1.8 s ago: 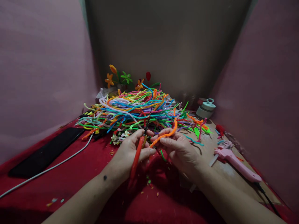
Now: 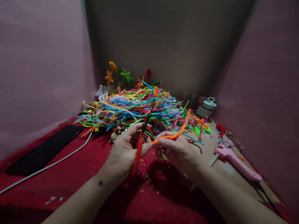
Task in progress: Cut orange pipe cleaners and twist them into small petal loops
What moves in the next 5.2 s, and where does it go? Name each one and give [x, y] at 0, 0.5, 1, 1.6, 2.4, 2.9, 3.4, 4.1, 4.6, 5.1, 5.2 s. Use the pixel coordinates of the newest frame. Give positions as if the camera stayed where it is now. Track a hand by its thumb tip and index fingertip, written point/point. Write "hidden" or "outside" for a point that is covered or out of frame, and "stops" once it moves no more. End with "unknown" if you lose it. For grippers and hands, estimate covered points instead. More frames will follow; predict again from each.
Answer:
orange pipe cleaner: [173, 137] [172, 135] [186, 128] [186, 127] [182, 125] [178, 126] stops
scissors with red and yellow handles: [142, 136] [143, 136] [149, 140] [149, 141] [149, 141] [150, 142] [149, 142] [150, 142] [150, 143] [145, 137] [146, 138]
left hand: [156, 144]/[151, 128] [156, 144]/[152, 129] [144, 148]/[152, 133] [142, 147]/[152, 134] [142, 146]/[152, 133] [143, 148]/[153, 135] [143, 148]/[152, 135] [143, 148]/[152, 133] [143, 146]/[150, 133] [142, 147]/[149, 131] [141, 146]/[148, 129]
right hand: [160, 141]/[158, 140] [159, 141]/[157, 142] [167, 129]/[165, 131] [167, 130]/[164, 131] [167, 133]/[165, 134] [168, 137]/[169, 136] [167, 137]/[169, 137] [167, 138]/[166, 136] [168, 138]/[168, 137] [166, 131]/[166, 135] [167, 130]/[165, 133]

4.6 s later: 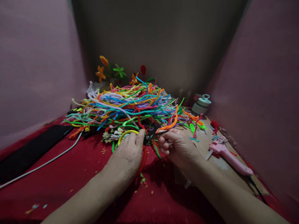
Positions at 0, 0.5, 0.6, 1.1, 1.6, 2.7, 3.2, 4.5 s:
scissors with red and yellow handles: [144, 142] [139, 136] [140, 137] [143, 141] stops
right hand: [162, 137]/[162, 136] [160, 130]/[160, 134] [161, 128]/[160, 131] [162, 129]/[160, 129] [161, 131]/[160, 130] [161, 137]/[160, 136] [161, 139]/[160, 137] [160, 132]/[159, 132]

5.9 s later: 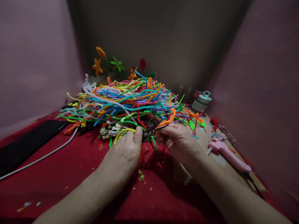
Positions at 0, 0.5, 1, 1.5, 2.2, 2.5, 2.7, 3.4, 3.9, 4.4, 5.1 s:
orange pipe cleaner: [169, 121] [174, 120] [174, 120] [171, 120] [171, 120] [170, 121] [170, 121] [171, 122] [174, 120] [163, 122] [166, 122]
scissors with red and yellow handles: [142, 139] [143, 139] [143, 140] [143, 140] [143, 141] [143, 141] [143, 141] [144, 141] [142, 139] [138, 124] [143, 118]
left hand: [131, 145]/[140, 129] [135, 144]/[142, 129] [135, 145]/[142, 129] [135, 145]/[142, 129] [136, 147]/[145, 130] [136, 146]/[143, 130] [135, 146]/[142, 130] [134, 148]/[141, 131] [135, 146]/[142, 131] [154, 133]/[149, 119] [159, 129]/[155, 115]
right hand: [161, 130]/[160, 132] [161, 126]/[161, 126] [161, 128]/[160, 128] [160, 130]/[159, 130] [161, 130]/[159, 130] [161, 132]/[159, 131] [160, 132]/[159, 133] [159, 131]/[159, 131] [161, 126]/[160, 127] [154, 131]/[153, 128] [159, 126]/[158, 124]

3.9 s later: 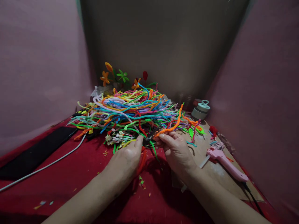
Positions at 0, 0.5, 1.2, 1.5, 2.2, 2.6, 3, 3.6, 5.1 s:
orange pipe cleaner: [171, 129] [161, 132] [164, 132] [165, 134] [166, 135] [165, 134] [174, 127] [174, 128] [164, 137]
scissors with red and yellow handles: [143, 146] [139, 133] [144, 128] [145, 132] [142, 130] [142, 130] [146, 140] [147, 140] [140, 132]
left hand: [137, 153]/[143, 139] [153, 142]/[149, 129] [157, 138]/[154, 125] [158, 138]/[154, 125] [156, 135]/[152, 125] [152, 135]/[150, 125] [141, 145]/[151, 131] [142, 145]/[151, 133] [153, 140]/[152, 130]
right hand: [159, 135]/[159, 136] [153, 140]/[152, 137] [157, 135]/[157, 134] [156, 136]/[156, 136] [157, 138]/[158, 139] [157, 137]/[158, 136] [166, 129]/[166, 128] [164, 130]/[165, 128] [153, 141]/[155, 142]

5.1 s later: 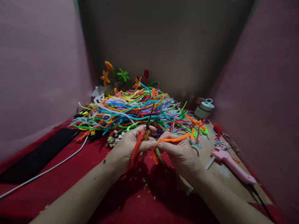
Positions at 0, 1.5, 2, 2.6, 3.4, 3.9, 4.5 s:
orange pipe cleaner: [169, 140] [177, 128] [176, 129] [175, 129] [176, 129] [175, 129] [168, 135]
scissors with red and yellow handles: [144, 134] [152, 141] [151, 142] [152, 144] [153, 146] [152, 145] [146, 135]
left hand: [157, 142]/[156, 131] [145, 149]/[154, 136] [146, 148]/[153, 136] [146, 150]/[154, 137] [147, 152]/[155, 143] [147, 150]/[155, 143] [160, 146]/[156, 134]
right hand: [158, 144]/[160, 145] [169, 132]/[169, 132] [169, 133]/[167, 132] [168, 133]/[167, 133] [167, 134]/[166, 135] [168, 135]/[168, 136] [162, 139]/[162, 140]

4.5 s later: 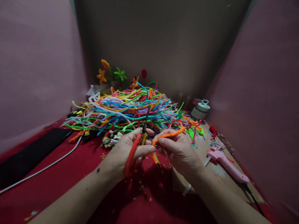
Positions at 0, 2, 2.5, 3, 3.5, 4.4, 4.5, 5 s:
orange pipe cleaner: [165, 136] [171, 128] [171, 128] [168, 130] [156, 123] [152, 136] stops
scissors with red and yellow handles: [142, 135] hidden [84, 148] [81, 159] stops
right hand: [159, 139]/[159, 140] [166, 131]/[164, 131] [165, 131]/[163, 132] [169, 128]/[166, 128] [178, 120]/[182, 122] [178, 120]/[176, 121] stops

